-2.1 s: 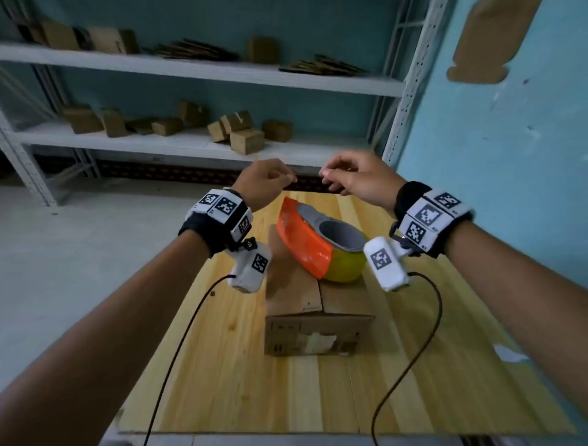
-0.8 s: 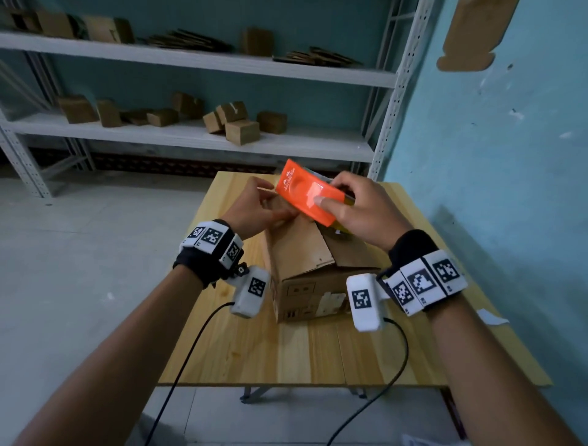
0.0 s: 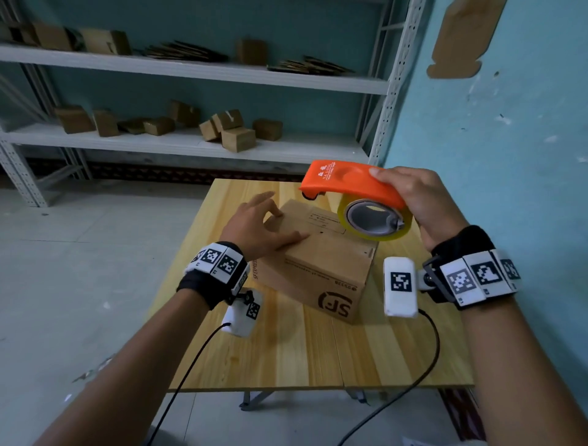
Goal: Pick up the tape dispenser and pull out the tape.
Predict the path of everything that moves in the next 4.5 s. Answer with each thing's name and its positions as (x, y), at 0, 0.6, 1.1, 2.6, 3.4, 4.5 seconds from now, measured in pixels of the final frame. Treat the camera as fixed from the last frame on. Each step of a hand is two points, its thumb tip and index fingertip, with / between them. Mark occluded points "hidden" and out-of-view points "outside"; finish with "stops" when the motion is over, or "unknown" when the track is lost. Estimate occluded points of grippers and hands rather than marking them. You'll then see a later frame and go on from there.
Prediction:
orange tape dispenser with tape roll: (360, 195) (338, 187) (335, 200) (331, 203) (327, 207) (322, 207)
left hand: (304, 234)/(285, 216) (319, 238)/(284, 223) (298, 222)/(281, 216) (269, 196)/(278, 214) (262, 205)/(263, 218) (251, 197)/(249, 215)
right hand: (371, 167)/(371, 187) (345, 154)/(345, 181) (340, 170)/(340, 192) (332, 171)/(335, 192) (326, 173)/(331, 194) (317, 175)/(322, 192)

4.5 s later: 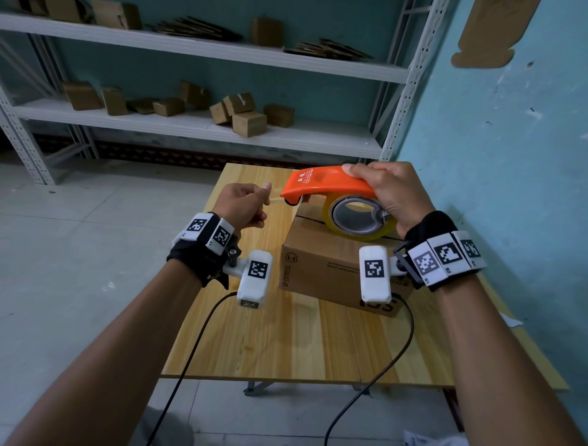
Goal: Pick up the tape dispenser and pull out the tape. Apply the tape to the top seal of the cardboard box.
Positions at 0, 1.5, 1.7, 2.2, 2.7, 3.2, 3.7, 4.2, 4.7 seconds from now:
orange tape dispenser with tape roll: (344, 197) (342, 195) (341, 196) (342, 196) (341, 195) (349, 192) (357, 196) (353, 199) (356, 201)
left hand: (271, 183)/(269, 201) (267, 178)/(263, 194) (265, 176)/(262, 193) (263, 175)/(260, 191) (261, 176)/(259, 192) (276, 184)/(277, 205) (288, 197)/(286, 216) (287, 204)/(290, 222) (295, 208)/(294, 230)
right hand: (345, 162)/(347, 181) (346, 160)/(348, 180) (346, 160)/(348, 180) (345, 161)/(347, 181) (345, 161)/(347, 180) (353, 157)/(354, 181) (356, 159)/(361, 183) (344, 161)/(360, 188) (345, 166)/(364, 190)

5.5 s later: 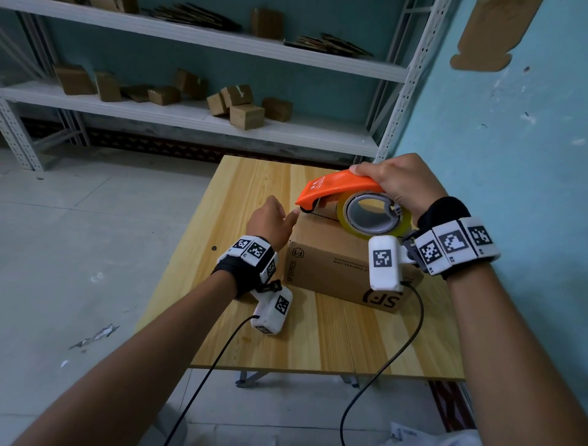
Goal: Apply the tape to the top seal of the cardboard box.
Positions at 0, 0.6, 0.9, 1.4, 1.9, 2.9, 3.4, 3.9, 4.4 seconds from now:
orange tape dispenser with tape roll: (357, 200) (359, 200) (358, 200) (359, 201) (358, 200) (336, 199) (326, 198) (338, 201) (351, 203)
brown SF cardboard box: (345, 256) (345, 256) (345, 256) (349, 258) (348, 257) (325, 260) (316, 258) (324, 260) (325, 259)
left hand: (295, 207)/(283, 214) (293, 215)/(289, 223) (277, 209)/(291, 199) (278, 174)/(306, 192) (308, 200)/(320, 216) (308, 227)/(295, 191) (304, 226)/(292, 194) (304, 227)/(298, 189) (300, 226)/(300, 192)
right hand: (350, 160)/(363, 185) (350, 162)/(365, 185) (350, 160)/(364, 184) (351, 162)/(367, 185) (350, 161)/(366, 185) (325, 161)/(341, 186) (311, 161)/(326, 180) (322, 166)/(351, 186) (336, 167)/(359, 190)

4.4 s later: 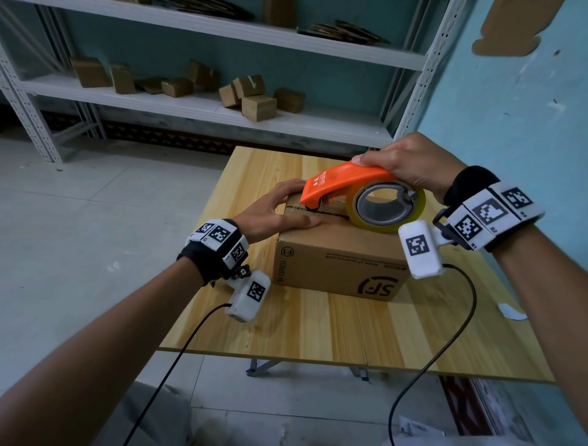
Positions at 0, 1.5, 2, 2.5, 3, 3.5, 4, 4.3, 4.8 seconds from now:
orange tape dispenser with tape roll: (366, 193) (378, 195) (393, 198) stops
left hand: (314, 216)/(314, 182) (315, 218)/(315, 186) (317, 218)/(317, 187) (326, 214)/(327, 180) (330, 214)/(334, 186) (350, 226)/(342, 185) (352, 226)/(341, 182) (352, 225)/(344, 185) (347, 224)/(331, 180)
right hand: (351, 156)/(375, 179) (366, 157)/(383, 181) (378, 161)/(393, 185) (381, 162)/(394, 185) (378, 159)/(389, 183) (376, 161)/(393, 185) (378, 161)/(392, 183) (375, 162)/(394, 187) (377, 160)/(391, 182)

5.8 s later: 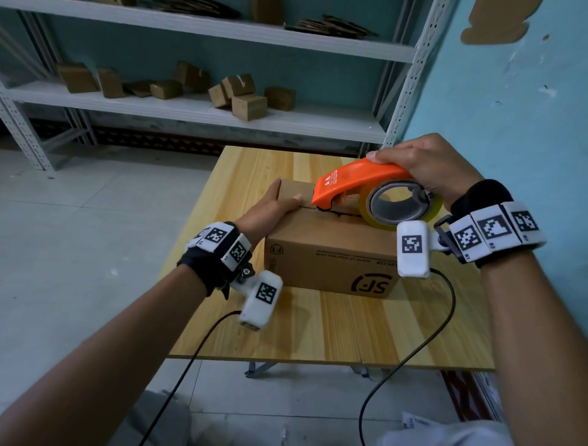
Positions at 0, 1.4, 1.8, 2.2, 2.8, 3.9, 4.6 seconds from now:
orange tape dispenser with tape roll: (379, 190) (376, 191) (376, 191) (378, 192) (381, 192) (389, 197) (389, 198)
brown SF cardboard box: (334, 244) (334, 247) (335, 247) (335, 246) (335, 246) (314, 248) (316, 248)
left hand: (303, 194)/(282, 180) (314, 201)/(326, 180) (317, 211)/(328, 186) (311, 216)/(329, 191) (311, 216)/(329, 191) (296, 203)/(307, 185) (295, 201)/(309, 181)
right hand: (364, 150)/(377, 173) (359, 153)/(379, 177) (356, 155)/(384, 177) (356, 158)/(381, 179) (361, 156)/(384, 179) (382, 158)/(388, 181) (385, 154)/(393, 183)

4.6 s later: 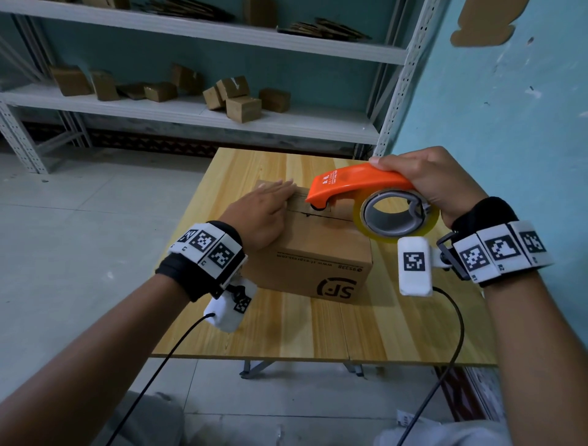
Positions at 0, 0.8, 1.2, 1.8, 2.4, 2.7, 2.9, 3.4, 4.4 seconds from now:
left hand: (284, 202)/(298, 182) (320, 234)/(311, 188) (319, 233)/(316, 186) (321, 233)/(320, 189) (320, 233)/(309, 190) (318, 234)/(306, 190) (323, 230)/(316, 187) (322, 229)/(318, 188) (321, 230)/(320, 194)
right hand: (369, 154)/(379, 184) (361, 157)/(379, 185) (358, 157)/(381, 185) (357, 156)/(378, 184) (361, 156)/(381, 187) (362, 157)/(382, 187) (361, 157)/(379, 185) (358, 158)/(377, 186) (352, 158)/(374, 187)

